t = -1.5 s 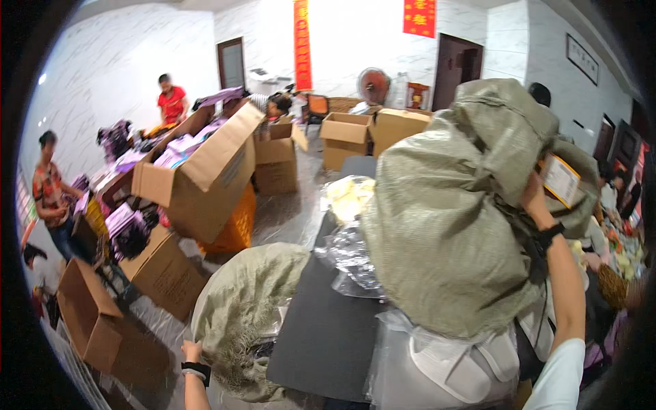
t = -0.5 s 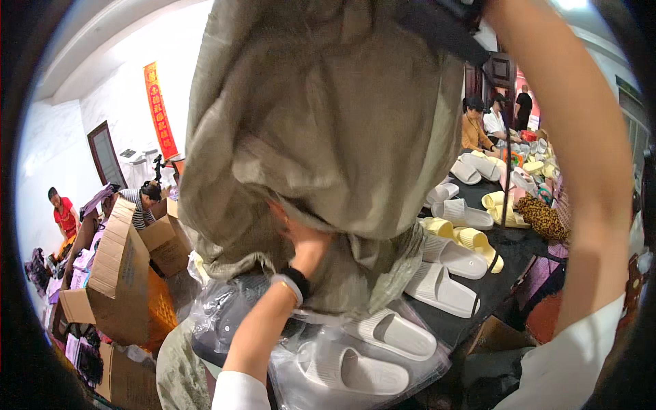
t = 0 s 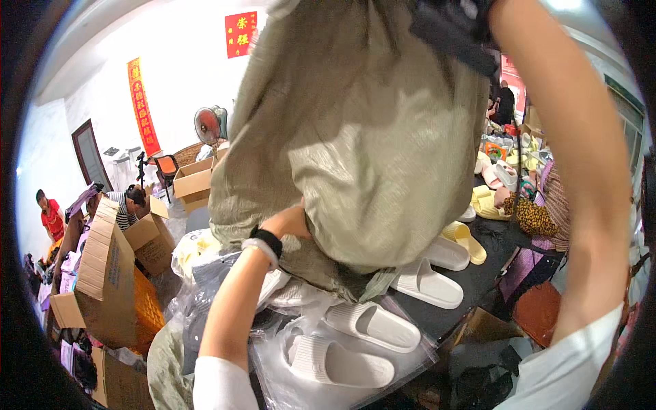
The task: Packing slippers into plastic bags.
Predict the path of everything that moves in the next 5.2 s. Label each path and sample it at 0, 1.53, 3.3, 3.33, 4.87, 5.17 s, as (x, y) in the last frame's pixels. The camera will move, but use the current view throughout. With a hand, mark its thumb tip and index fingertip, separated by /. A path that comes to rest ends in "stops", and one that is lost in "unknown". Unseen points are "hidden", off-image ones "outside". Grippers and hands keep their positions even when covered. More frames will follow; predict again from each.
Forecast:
green woven sack: (354, 154) (307, 130) (268, 92) (262, 91) (409, 114) (468, 197)
left hand: (315, 230)/(314, 203) (186, 5)/outside outside (220, 0)/outside (286, 213)/(294, 188) (369, 216)/(386, 196)
right hand: outside (337, 211)/(358, 160) (271, 79)/(337, 32) (264, 71)/(333, 29) (499, 17)/(492, 10) (474, 213)/(461, 182)

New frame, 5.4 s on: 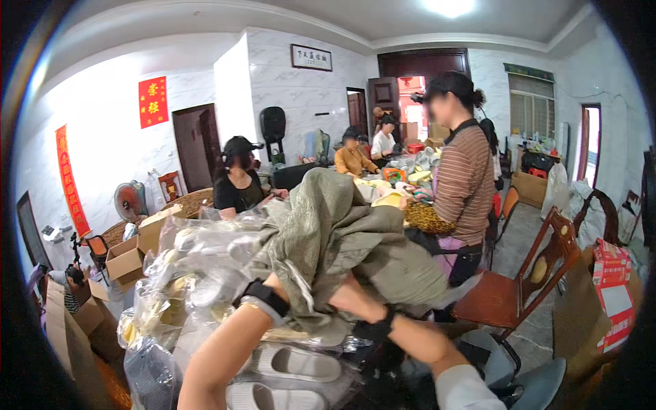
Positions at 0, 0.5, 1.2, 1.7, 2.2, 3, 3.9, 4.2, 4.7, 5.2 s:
green woven sack: (338, 246) (312, 238) (313, 201) (354, 219) (638, 160) (589, 291) stops
bagged pair of yellow slippers: hidden hidden hidden hidden (374, 281) (345, 274) (226, 240) (235, 232) (234, 224) (234, 224)
bagged pair of light grey slippers: hidden hidden hidden hidden hidden hidden (216, 281) (216, 281) (269, 303) (284, 269)
left hand: (287, 267)/(297, 247) (284, 279)/(275, 253) (298, 249)/(279, 225) (348, 351)/(363, 340) (304, 332)/(306, 307) (253, 330)/(263, 316) (201, 281)/(200, 276) (209, 282)/(208, 271) (286, 355)/(268, 311) (321, 320)/(328, 291)
right hand: (310, 289)/(307, 266) (309, 270)/(305, 253) (322, 276)/(311, 268) (403, 286)/(412, 262) (622, 230)/(631, 230) (360, 295)/(363, 279) (225, 268)/(225, 266) (292, 249)/(291, 247) (311, 326)/(315, 319) (317, 322)/(314, 315)

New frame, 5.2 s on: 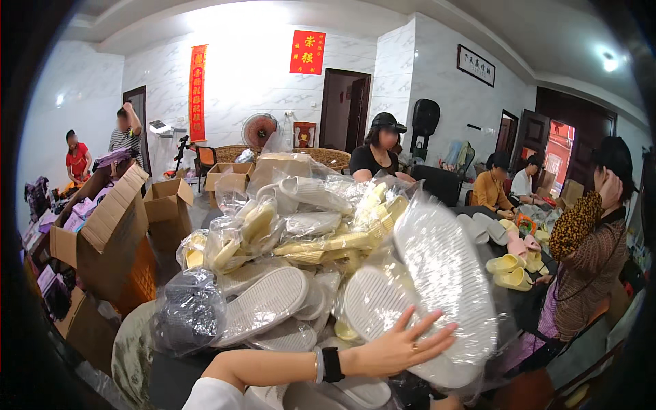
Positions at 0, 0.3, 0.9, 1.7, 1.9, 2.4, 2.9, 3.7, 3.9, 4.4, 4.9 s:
bagged pair of light grey slippers: (425, 292) (388, 164) (332, 231) stops
bagged pair of yellow slippers: (403, 287) (403, 287) (378, 303) (443, 216) (398, 175) (380, 216) stops
bagged pair of black slippers: (190, 310) (190, 310) (190, 310) (184, 294) (183, 288) (186, 255) (148, 191) (297, 186) (293, 186) (280, 188) (280, 188)
bagged pair of light grey slippers: (261, 302) (261, 302) (261, 302) (261, 302) (261, 302) (261, 302) (238, 250) (352, 186) (356, 182) stops
pair of light grey slippers: (331, 383) (331, 383) (331, 383) (331, 383) (331, 383) (331, 383) (331, 383) (331, 383) (331, 383) (355, 380) (344, 382)
left hand: (417, 355)/(446, 333) (390, 222)/(428, 201) (238, 366)/(225, 321) (168, 326)/(166, 303) (165, 314)/(158, 290) (161, 271)/(165, 246) (143, 216)/(115, 187) (270, 210)/(284, 186) (263, 220)/(280, 187) (245, 407)/(246, 377) outside/(244, 390)
right hand: (397, 342)/(399, 333) (419, 266)/(423, 257) (404, 319)/(420, 313) (488, 238)/(480, 232) (434, 188)/(427, 187) (305, 336)/(301, 298) (308, 267)/(304, 246) (360, 200)/(382, 197) (380, 210)/(394, 197) (369, 400)/(375, 378) (315, 398)/(329, 384)

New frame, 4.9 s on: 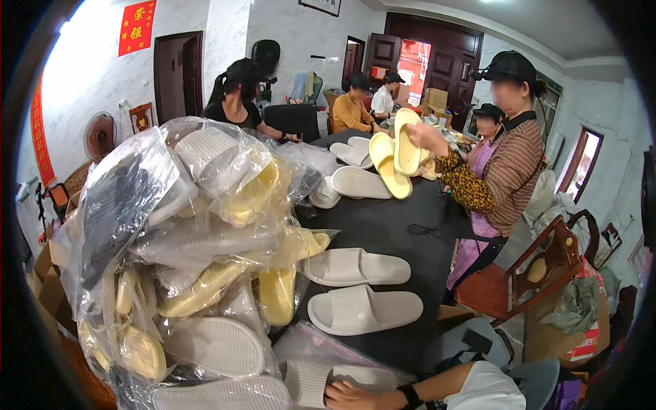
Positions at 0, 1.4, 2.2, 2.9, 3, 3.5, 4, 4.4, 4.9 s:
pair of light grey slippers: (333, 387) (397, 234) stops
stack of clear plastic bags: (328, 367) (328, 367) (328, 367) outside outside outside (327, 409) stops
pair of light grey slippers: (220, 397) (220, 397) (220, 397) (220, 397) (220, 397) (220, 397) (293, 383) (317, 397) (321, 405)
clear plastic bag: (220, 397) (220, 397) (220, 397) (220, 397) (220, 397) (220, 397) (277, 381) (320, 395) (329, 391)
right hand: outside/(327, 403) (385, 267)/(380, 261) (346, 398)/(341, 392) (374, 387)/(377, 356) (372, 389)/(375, 357) (321, 403)/(306, 390) (372, 368)/(363, 357) outside outside/(360, 403)

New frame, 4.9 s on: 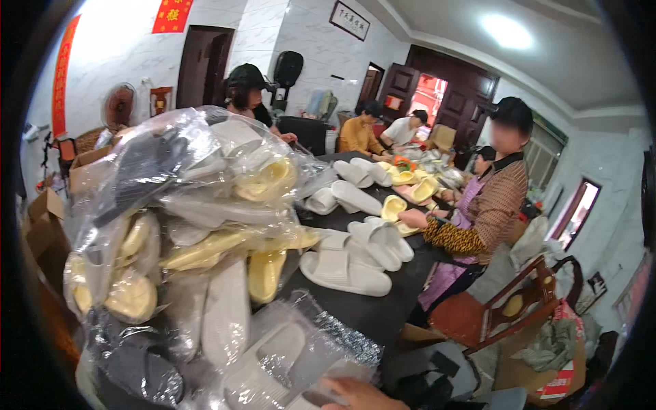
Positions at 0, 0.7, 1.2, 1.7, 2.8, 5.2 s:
pair of light grey slippers: (287, 374) (278, 377) (270, 390) (273, 391) (273, 398) hidden
clear plastic bag: (297, 364) (290, 369) (280, 378) (275, 388) (282, 395) hidden
pair of light grey slippers: (208, 311) (208, 311) (208, 311) (208, 311) (208, 311) (321, 301)
clear plastic bag with white label: (205, 311) (205, 311) (205, 311) (205, 311) (205, 311) (317, 309)
right hand: (326, 407)/(323, 382) outside/(302, 405) (336, 380)/(340, 362) (360, 363)/(365, 349) (366, 379)/(347, 377) (361, 247)/(344, 248)

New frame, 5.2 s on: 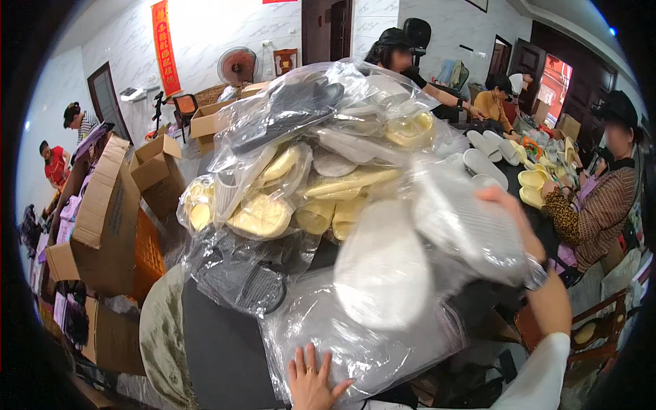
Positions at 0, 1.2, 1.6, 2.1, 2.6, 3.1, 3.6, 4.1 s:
pair of light grey slippers: (425, 244) (339, 346) (345, 335) (345, 335) (342, 334) (350, 327) (484, 254) (382, 331)
clear plastic bag with white label: (422, 246) (341, 335) (346, 327) (352, 328) (348, 329) (342, 332) (345, 327) (335, 332)
left hand: (344, 384)/(320, 355) (278, 362)/(273, 349) (270, 348)/(250, 333) (322, 384)/(290, 363) (329, 379)/(298, 358) (332, 378)/(300, 359) (339, 378)/(299, 357) (323, 372)/(295, 352)
right hand: (468, 199)/(453, 200) (376, 305)/(384, 282) (407, 271)/(410, 263) (426, 290)/(425, 292) (399, 337)/(374, 318) (376, 328)/(371, 321) (488, 261)/(485, 255) (389, 334)/(386, 323)

